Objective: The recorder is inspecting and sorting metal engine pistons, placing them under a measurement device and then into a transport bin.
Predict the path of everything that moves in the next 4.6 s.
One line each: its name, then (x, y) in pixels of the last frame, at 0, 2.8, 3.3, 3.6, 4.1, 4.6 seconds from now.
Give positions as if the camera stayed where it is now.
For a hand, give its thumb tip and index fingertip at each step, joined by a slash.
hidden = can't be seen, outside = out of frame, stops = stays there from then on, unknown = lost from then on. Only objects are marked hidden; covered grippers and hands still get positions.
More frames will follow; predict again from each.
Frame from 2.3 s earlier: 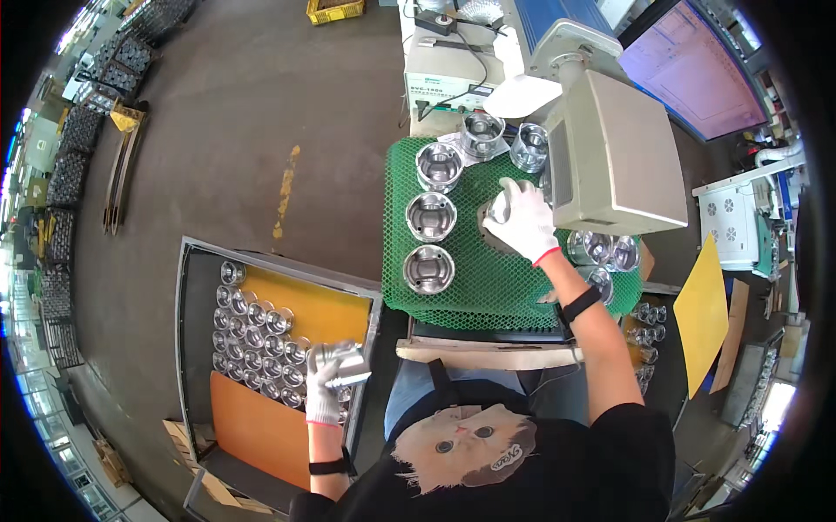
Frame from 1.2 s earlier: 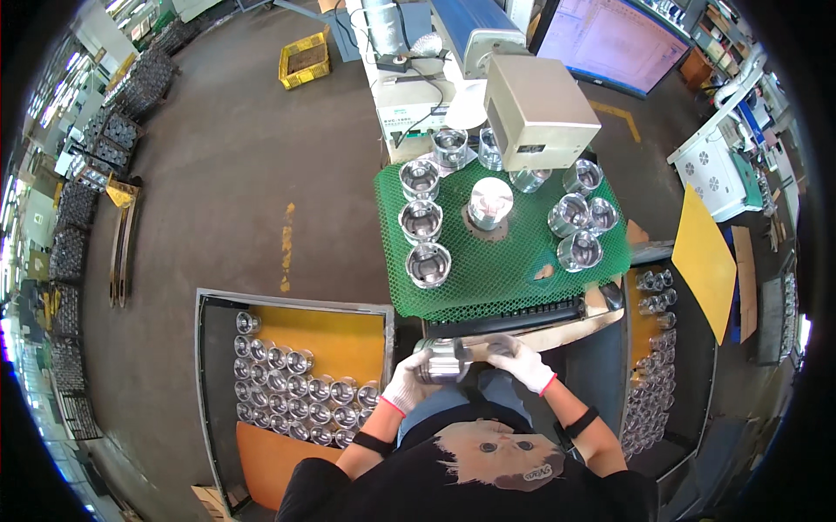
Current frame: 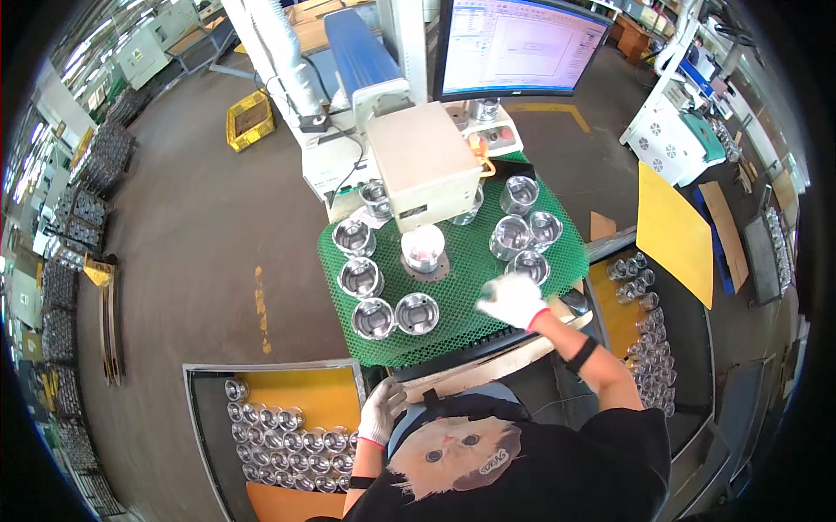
silver metal piston: (528, 269) hidden hidden (532, 302) (396, 383) (415, 374)
left hand: (383, 383)/(393, 378) (455, 355)/(451, 353) (457, 369)/(444, 364) (423, 378)/(408, 366) (369, 368)/(404, 363) (386, 359)/(422, 355)
right hand: (481, 302)/(491, 293) (522, 302)/(532, 266) (520, 299)/(531, 267) (526, 297)/(542, 280) (395, 403)/(392, 354) (417, 394)/(401, 338)

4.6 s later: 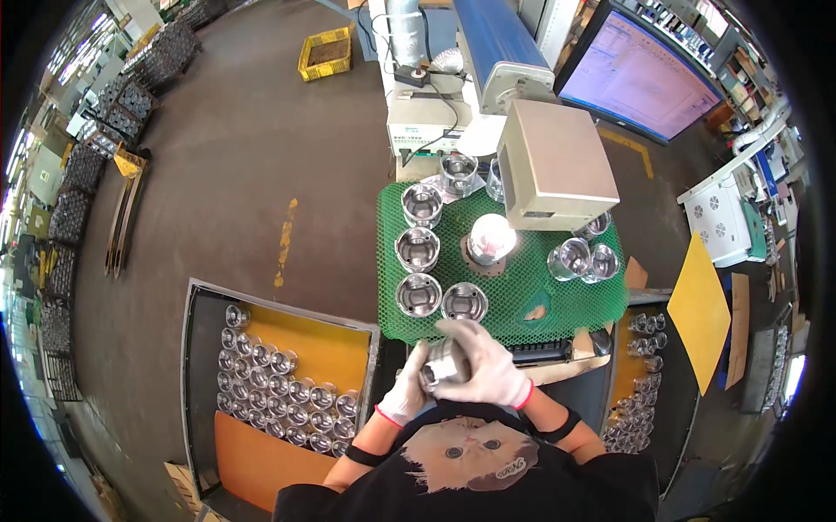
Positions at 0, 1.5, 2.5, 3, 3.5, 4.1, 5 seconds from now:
silver metal piston: (464, 303) (464, 303) (464, 303) (464, 303) (466, 299) (472, 306) (574, 350)
silver metal piston: (491, 239) (392, 288) (402, 383) (449, 352) (429, 335) (446, 348) (548, 400)
silver metal piston: (445, 364) (491, 236) stops
silver metal piston: (418, 295) (418, 295) (418, 295) (418, 295) (418, 295) (426, 317) (528, 367)
silver metal piston: (417, 248) (417, 248) (417, 248) (417, 248) (417, 248) (417, 248) (416, 297)
silver metal piston: (422, 205) (422, 205) (422, 205) (422, 205) (422, 205) (422, 205) (403, 250)
left hand: (419, 339)/(453, 345) (391, 296)/(363, 261) (380, 375)/(395, 362) (407, 347)/(447, 344) (406, 330)/(436, 331) (373, 312)/(377, 309) (407, 268)/(410, 264)
right hand: (444, 386)/(447, 324) (478, 249)/(492, 218) (489, 342)/(495, 318) (461, 355)/(458, 342) (447, 337)/(453, 301) (447, 330)/(440, 323) (545, 383)/(538, 370)

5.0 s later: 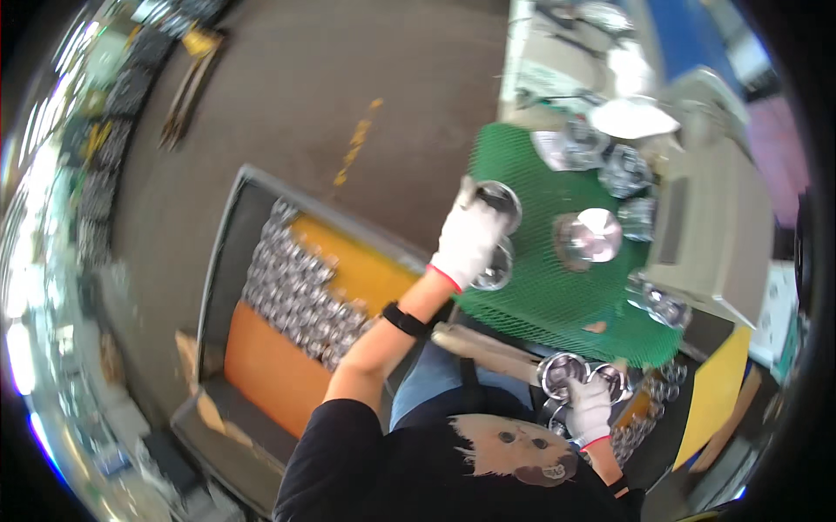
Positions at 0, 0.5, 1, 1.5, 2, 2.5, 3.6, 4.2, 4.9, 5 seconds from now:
silver metal piston: (610, 382) (447, 309) (379, 256) (380, 261) (410, 301) (387, 307) stops
silver metal piston: (564, 419) (423, 376) (372, 292) (364, 294) stops
silver metal piston: (563, 376) (389, 340) (353, 275) (345, 279) stops
silver metal piston: (490, 264) (331, 424) (334, 413) (335, 393) (322, 377) (320, 308) (322, 227) stops
silver metal piston: (495, 207) (289, 417) (294, 406) (299, 376) (290, 354) (293, 283) (301, 216) stops
left hand: (492, 229)/(496, 226) (315, 415)/(310, 413) (320, 419)/(312, 416) (326, 395)/(316, 388) (313, 377)/(306, 364) (312, 295)/(310, 284) (326, 226)/(316, 214) (351, 365)/(347, 349) (418, 354)/(416, 335) (454, 349)/(454, 327)
right hand: (570, 400)/(570, 385) (445, 344)/(420, 333) (378, 275)/(371, 271) (379, 289)/(367, 271) (404, 304)/(407, 297) (322, 206)/(307, 179) (328, 203)/(318, 183) (303, 230)/(299, 218) (620, 340)/(630, 325) (639, 325)/(646, 307)

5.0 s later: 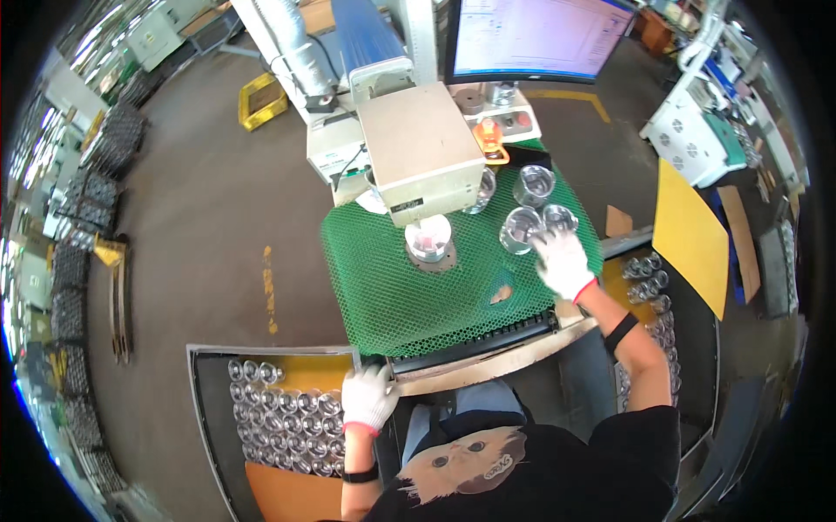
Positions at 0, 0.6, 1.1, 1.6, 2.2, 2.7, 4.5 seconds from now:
silver metal piston: (428, 238) (428, 238) (428, 238) (425, 242) (370, 318) (353, 440) (407, 390)
silver metal piston: (521, 230) (501, 315) (384, 346) (528, 338) (439, 232) stops
left hand: (399, 389)/(389, 373) (409, 375)/(405, 365) (354, 340)/(377, 330) (450, 260)/(428, 230) (368, 317)/(347, 303) (343, 437)/(336, 428) (371, 364)/(403, 349)
right hand: (541, 263)/(533, 247) (505, 321)/(503, 311) (431, 359)/(419, 320) (538, 317)/(528, 319) (435, 251)/(437, 218) (416, 237)/(420, 215) (421, 347)/(399, 359)

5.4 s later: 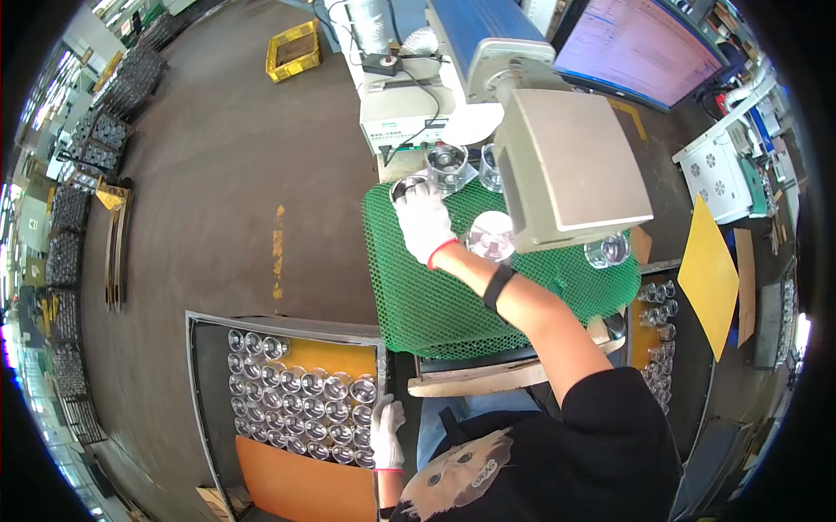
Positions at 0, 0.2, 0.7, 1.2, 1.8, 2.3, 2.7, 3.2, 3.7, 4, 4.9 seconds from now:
silver metal piston: hidden hidden hidden hidden (637, 371) (626, 372) (646, 396) (596, 380) (561, 304) (579, 313) (432, 365)
silver metal piston: hidden hidden hidden (637, 372) (645, 356) (626, 358) (659, 368) (579, 361) (545, 281) stops
silver metal piston: hidden hidden hidden (640, 387) (647, 373) (639, 363) (671, 382) (615, 337) (579, 258) stops
left hand: (387, 406)/(389, 397) (417, 382)/(417, 371) (538, 380)/(536, 370) (618, 392)/(620, 375) (607, 397)/(605, 379) (612, 397)/(610, 381) (622, 399)/(623, 384) (476, 440)/(462, 438) (470, 440)/(456, 439) (457, 428)/(443, 423) (380, 348)/(424, 333)
right hand: (407, 214)/(404, 201) (431, 329)/(428, 307) (614, 396)/(619, 390) (632, 378)/(632, 378) (645, 354)/(641, 374) (634, 370)/(638, 371) (651, 389)/(655, 373) (600, 362)/(586, 353) (568, 292)/(552, 276) (585, 316)/(576, 294) (480, 397)/(485, 372)

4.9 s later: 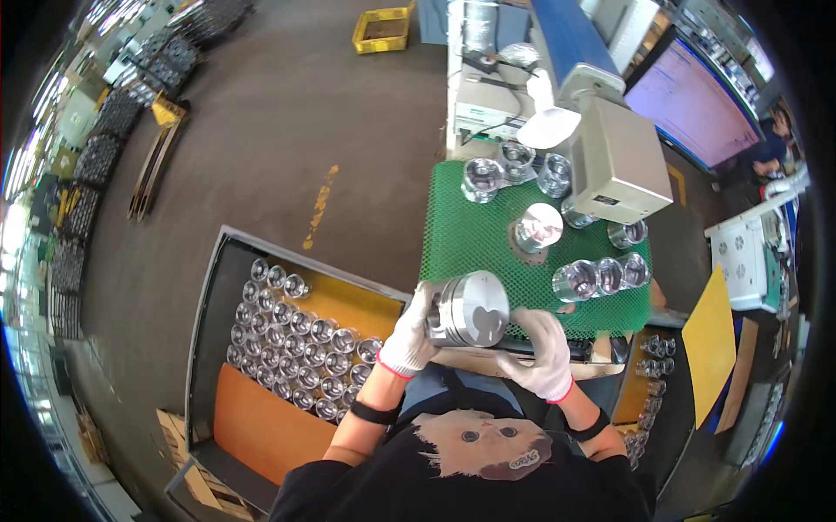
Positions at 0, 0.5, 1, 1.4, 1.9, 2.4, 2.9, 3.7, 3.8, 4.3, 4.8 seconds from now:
silver metal piston: (537, 227) (537, 227) (485, 237) (367, 369) (392, 356) (482, 370) (463, 357) (469, 213) (467, 211) hidden hidden
silver metal piston: (468, 311) (557, 361) (550, 240) (525, 227) (527, 227) (539, 225) stops
left hand: (428, 282)/(466, 283) (525, 253)/(514, 223) (489, 238)/(469, 218) (362, 359)/(357, 349) (388, 356)/(377, 335) (471, 351)/(475, 318) (436, 325)/(460, 325) (384, 359)/(389, 356) (404, 349)/(410, 346) (484, 356)/(483, 355) (530, 382)/(517, 380)
right hand: (501, 353)/(517, 321) (576, 348)/(564, 338) (568, 246)/(568, 235) (516, 234)/(526, 203) (514, 244)/(531, 226) (505, 340)/(476, 340) (488, 326)/(461, 328) (457, 226)/(455, 217) (458, 247)/(460, 238) (591, 411)/(593, 409) (629, 384)/(634, 386)

